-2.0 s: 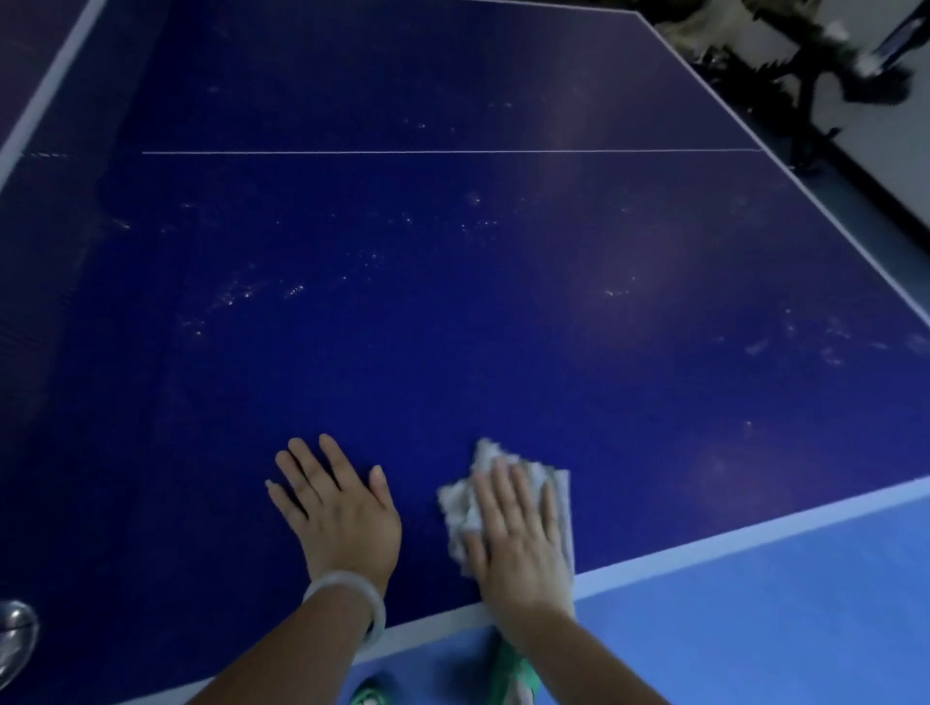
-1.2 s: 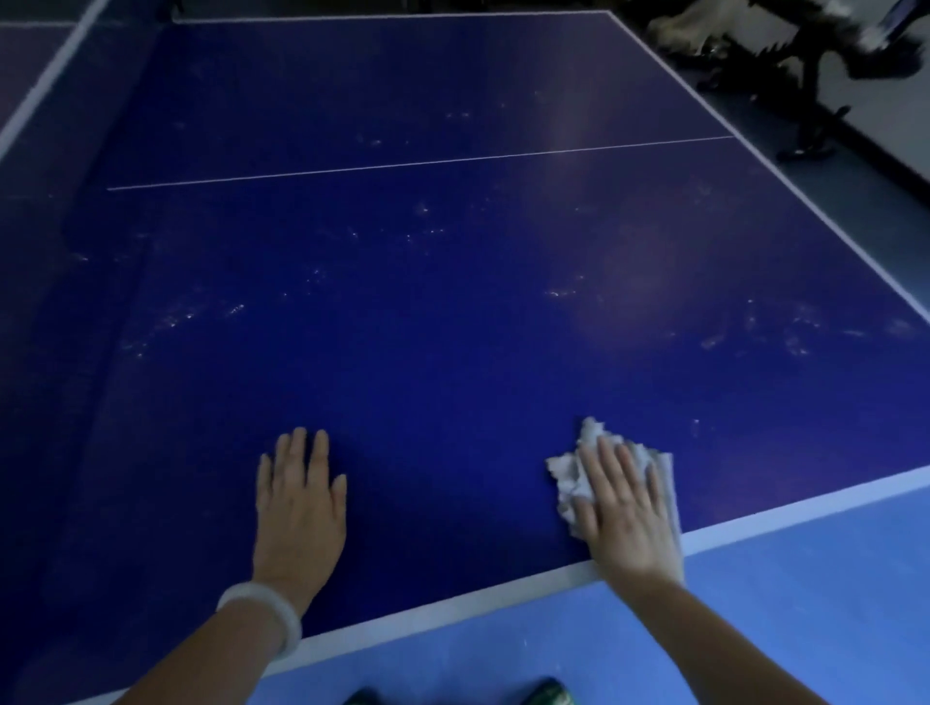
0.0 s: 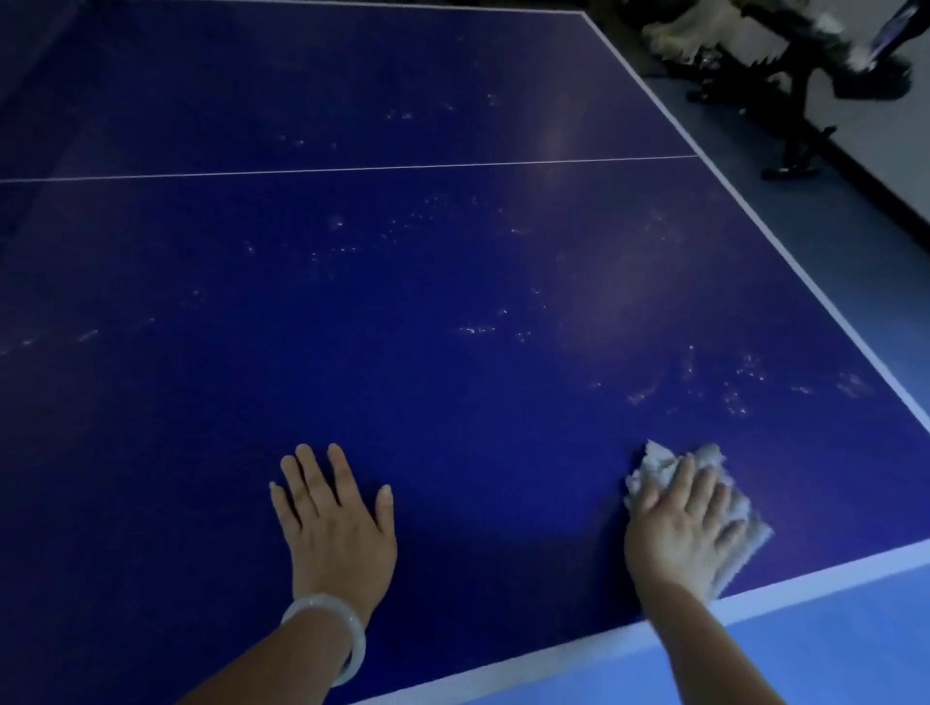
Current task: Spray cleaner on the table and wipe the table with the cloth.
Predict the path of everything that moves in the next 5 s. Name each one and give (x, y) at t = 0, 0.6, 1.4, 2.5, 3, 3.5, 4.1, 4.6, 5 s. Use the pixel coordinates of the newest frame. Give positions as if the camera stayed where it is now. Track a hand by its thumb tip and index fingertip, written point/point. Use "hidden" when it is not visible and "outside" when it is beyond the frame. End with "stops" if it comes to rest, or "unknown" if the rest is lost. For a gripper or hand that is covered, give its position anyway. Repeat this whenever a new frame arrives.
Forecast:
light grey cloth: (697, 513) (591, 453) (378, 440) (483, 373) (570, 420) (663, 453) (802, 516) (828, 497) (702, 407)
left hand: (381, 489)/(327, 456) (382, 491)/(331, 465) (263, 441)/(230, 419) (265, 439)/(231, 414) (265, 438)/(227, 413) (422, 414)/(397, 378) (495, 429)/(457, 396) (498, 426)/(457, 393) (500, 421)/(459, 392)
right hand: (655, 483)/(694, 459) (558, 438)/(582, 408) (341, 445)/(368, 398) (453, 364)/(486, 328) (542, 402)/(570, 375) (629, 440)/(652, 406) (765, 487)/(796, 475) (786, 474)/(818, 459) (671, 415)/(667, 367)

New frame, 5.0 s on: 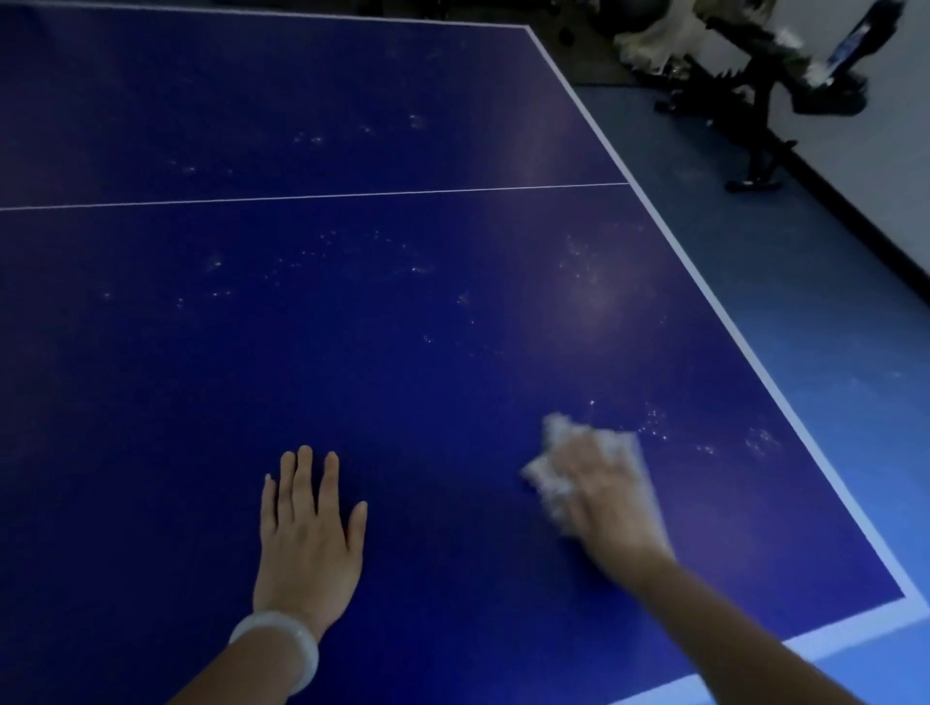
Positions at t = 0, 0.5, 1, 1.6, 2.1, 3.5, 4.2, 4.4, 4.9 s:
light grey cloth: (593, 477) (526, 481) (453, 478) (600, 409) (453, 370) (639, 417) (567, 558) (690, 534) (805, 546)
left hand: (357, 503)/(323, 463) (357, 505)/(322, 467) (354, 498)/(323, 471) (391, 419)/(345, 398) (403, 414)/(350, 416) (399, 420)/(343, 401) (400, 430)/(347, 403) (419, 425)/(374, 392) (559, 414)/(515, 381)
right hand: (560, 485)/(560, 430) (499, 503)/(492, 439) (420, 500)/(419, 445) (568, 405)/(590, 368) (432, 391)/(421, 351) (612, 397)/(639, 372) (535, 587)/(531, 519) (653, 535)/(657, 494) (770, 544)/(767, 504)

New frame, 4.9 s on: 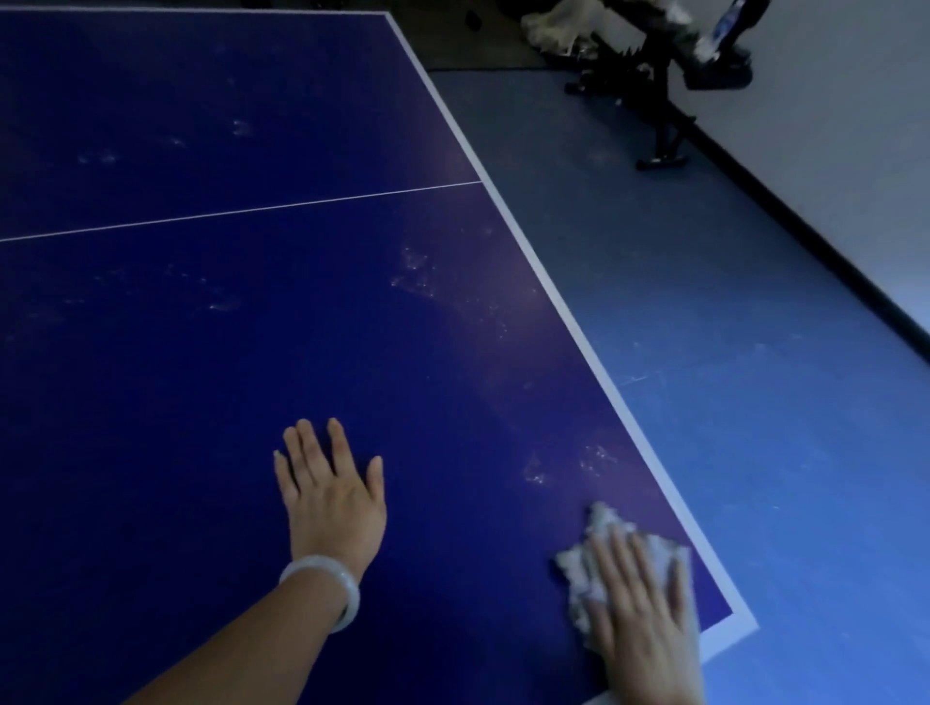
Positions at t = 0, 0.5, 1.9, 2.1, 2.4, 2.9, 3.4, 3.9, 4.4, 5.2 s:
light grey cloth: (629, 579) (565, 480) (478, 410) (538, 346) (454, 371) (530, 359) (517, 287) (419, 249) (385, 233) (502, 265)
left hand: (371, 463)/(324, 429) (373, 461)/(327, 429) (375, 456)/(328, 432) (377, 455)/(330, 432) (379, 453)/(332, 429) (375, 446)/(340, 436) (366, 361)/(321, 347) (367, 353)/(321, 333) stops
right hand: (594, 582)/(599, 531) (535, 487)/(541, 441) (451, 424)/(451, 383) (518, 346)/(525, 309) (427, 380)/(430, 338) (505, 362)/(516, 326) (493, 289)/(503, 258) (399, 258)/(387, 229) (362, 243)/(357, 213) (476, 265)/(491, 240)

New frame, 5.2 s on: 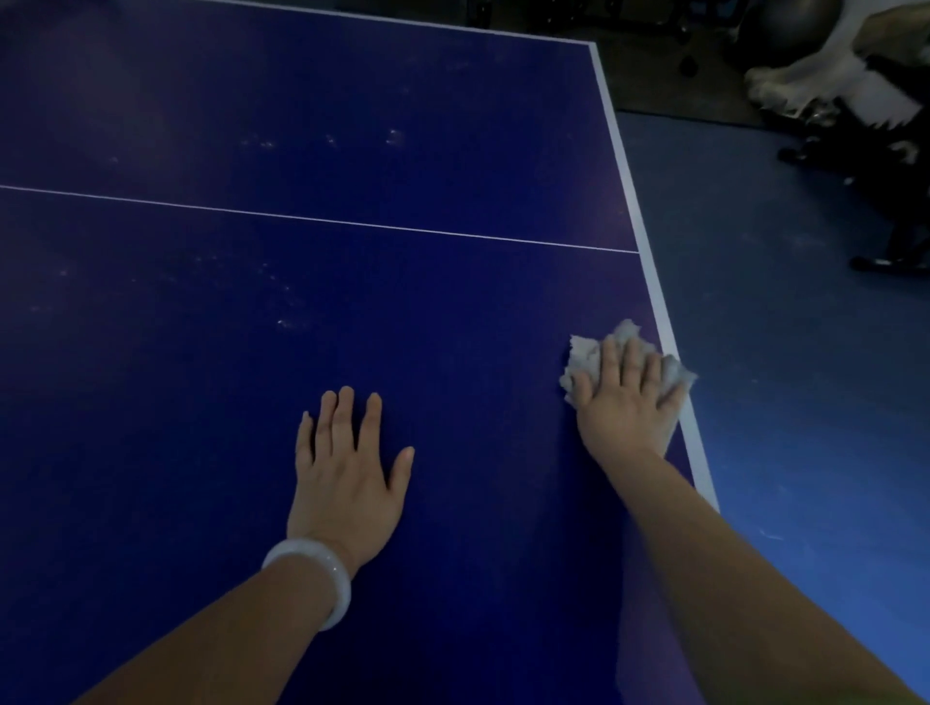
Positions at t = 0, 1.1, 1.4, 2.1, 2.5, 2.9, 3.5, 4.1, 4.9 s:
light grey cloth: (625, 375) (589, 511) (588, 512) outside outside outside outside outside (419, 384)
left hand: (406, 444)/(369, 397) (396, 455)/(371, 402) (275, 699)/(282, 601) outside outside outside outside outside outside
right hand: (589, 367)/(621, 336) (546, 519)/(566, 457) (548, 517)/(569, 457) outside/(617, 697) outside outside outside outside/(241, 659) (382, 392)/(417, 346)

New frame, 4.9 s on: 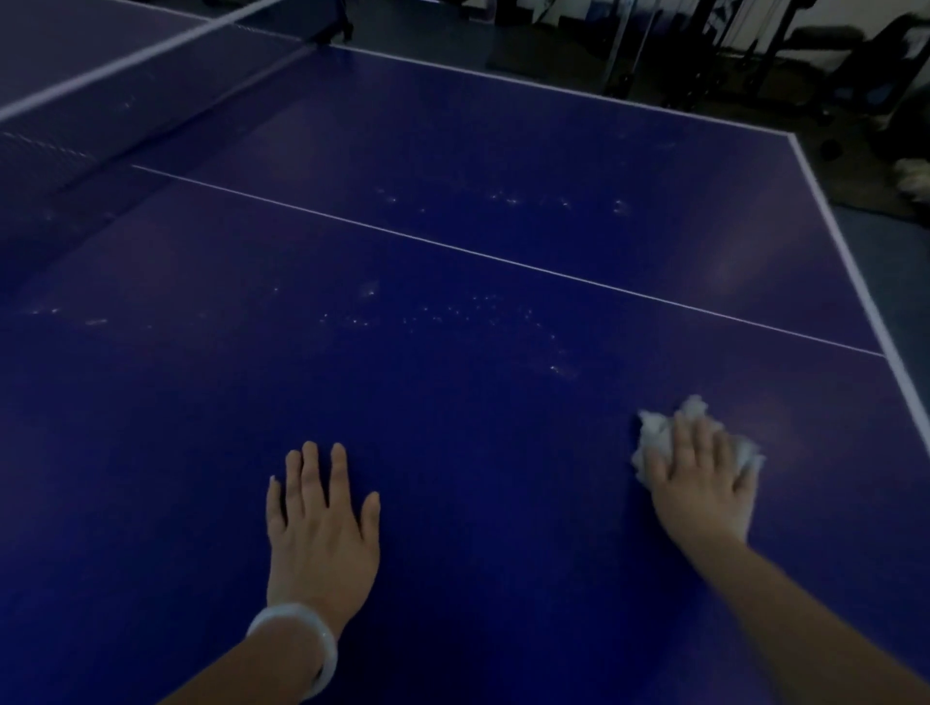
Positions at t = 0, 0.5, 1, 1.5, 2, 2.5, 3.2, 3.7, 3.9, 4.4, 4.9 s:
light grey cloth: (696, 454) (618, 360) (414, 362) (482, 448) (522, 558) (504, 563) outside outside outside (312, 675) (378, 477)
left hand: (368, 494)/(327, 442) (366, 494)/(328, 446) (365, 491)/(322, 439) (363, 493)/(325, 449) (368, 502)/(334, 450) (248, 696)/(258, 601) (242, 698)/(256, 600) (244, 699)/(260, 603) (242, 699)/(257, 602) (133, 472)/(118, 424) (127, 445)/(111, 402)
right hand: (660, 454)/(688, 416) (587, 355)/(609, 326) (383, 378)/(389, 336) (451, 465)/(468, 412) (472, 540)/(524, 500) (459, 563)/(496, 505) outside outside outside (245, 677)/(322, 620) (336, 471)/(386, 421)

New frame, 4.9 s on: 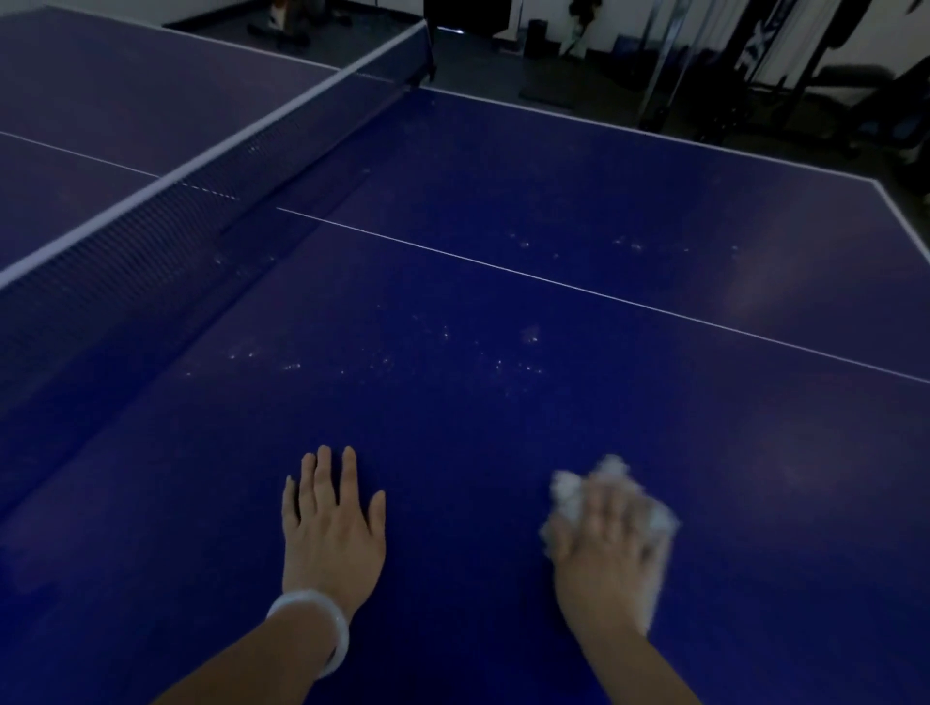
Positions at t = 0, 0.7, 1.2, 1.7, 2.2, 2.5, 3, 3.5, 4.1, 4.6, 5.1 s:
light grey cloth: (612, 528) (510, 393) (487, 315) (545, 363) (572, 466) (489, 493) (480, 499) (535, 684) outside outside (380, 546)
left hand: (376, 493)/(341, 448) (373, 491)/(341, 446) (374, 489)/(340, 441) (374, 489)/(339, 444) (372, 488)/(340, 447) (375, 496)/(350, 447) (260, 655)/(265, 574) (254, 655)/(261, 574) (249, 659)/(258, 576) (251, 664)/(260, 580) (187, 479)/(162, 434)
right hand: (565, 521)/(606, 471) (488, 410)/(495, 367) (456, 316)/(480, 285) (507, 359)/(535, 332) (537, 451)/(572, 424) (450, 492)/(485, 449) (438, 492)/(477, 452) (492, 663)/(549, 619) outside outside/(464, 664) (324, 539)/(382, 517)

